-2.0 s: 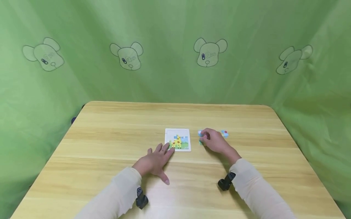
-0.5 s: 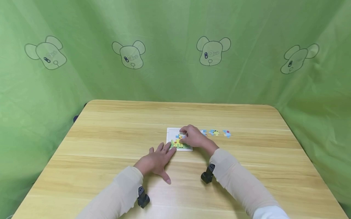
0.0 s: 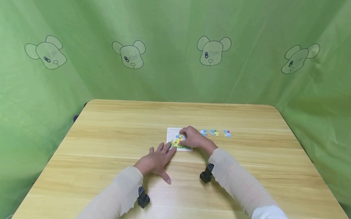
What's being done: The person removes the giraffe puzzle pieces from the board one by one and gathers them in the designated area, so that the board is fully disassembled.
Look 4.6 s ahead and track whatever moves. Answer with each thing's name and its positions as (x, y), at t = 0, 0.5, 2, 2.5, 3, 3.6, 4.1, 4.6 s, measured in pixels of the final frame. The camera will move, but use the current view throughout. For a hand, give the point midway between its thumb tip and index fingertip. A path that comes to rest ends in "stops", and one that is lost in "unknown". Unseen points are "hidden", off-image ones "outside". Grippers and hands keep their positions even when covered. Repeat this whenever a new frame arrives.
yellow and blue giraffe neck puzzle piece: (180, 138) (180, 138) (177, 138) (178, 139) (179, 137) (187, 138) (200, 138) (216, 139)
right hand: (188, 138) (188, 138) (185, 139) (184, 140) (186, 137) (194, 137) (207, 135) (223, 137)

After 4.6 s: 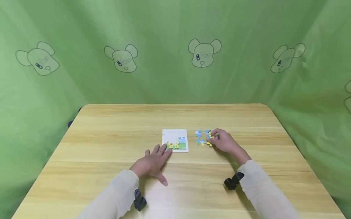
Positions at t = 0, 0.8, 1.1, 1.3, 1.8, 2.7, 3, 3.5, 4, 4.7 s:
right hand: (217, 137) (219, 138) (220, 140) (219, 138) (202, 136) (187, 140) stops

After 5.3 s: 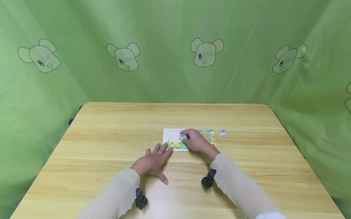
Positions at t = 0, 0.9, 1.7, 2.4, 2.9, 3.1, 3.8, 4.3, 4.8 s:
light blue sky puzzle piece: (183, 137) (203, 134) (222, 139) (224, 142) stops
right hand: (190, 136) (209, 134) (229, 137) (232, 139) (229, 135) (225, 134) (192, 136) (179, 142) (178, 144)

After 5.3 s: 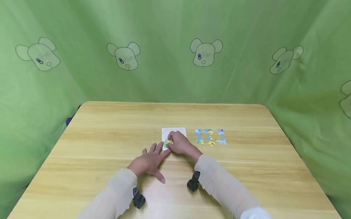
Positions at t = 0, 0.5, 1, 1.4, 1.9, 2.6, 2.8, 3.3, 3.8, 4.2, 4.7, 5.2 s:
green puzzle corner piece with yellow edge: (168, 143) (169, 142) (175, 142) (182, 144) (193, 149) (203, 151) stops
right hand: (177, 143) (176, 142) (183, 139) (190, 141) (201, 146) (211, 148) (211, 148) (209, 146) (194, 143) (186, 144) stops

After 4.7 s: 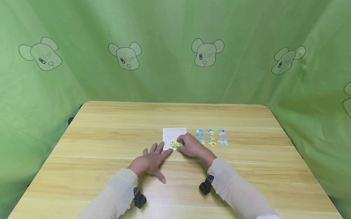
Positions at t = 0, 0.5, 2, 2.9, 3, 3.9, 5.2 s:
yellow and green giraffe legs puzzle piece: (175, 145) (175, 145) (184, 142) (215, 152) (215, 152) (213, 153) hidden
right hand: (186, 145) (186, 145) (196, 140) (227, 149) (226, 150) (226, 151) (197, 144)

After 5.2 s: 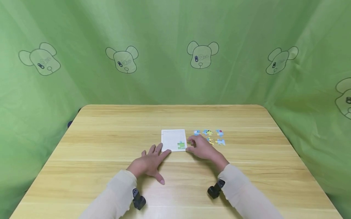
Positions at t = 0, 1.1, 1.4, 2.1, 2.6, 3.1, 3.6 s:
green grass puzzle corner piece: (181, 145) (181, 145) (181, 144) (181, 143) (196, 140) (221, 145) (223, 153)
right hand: (195, 144) (188, 144) (189, 144) (189, 141) (203, 138) (226, 144) (231, 150)

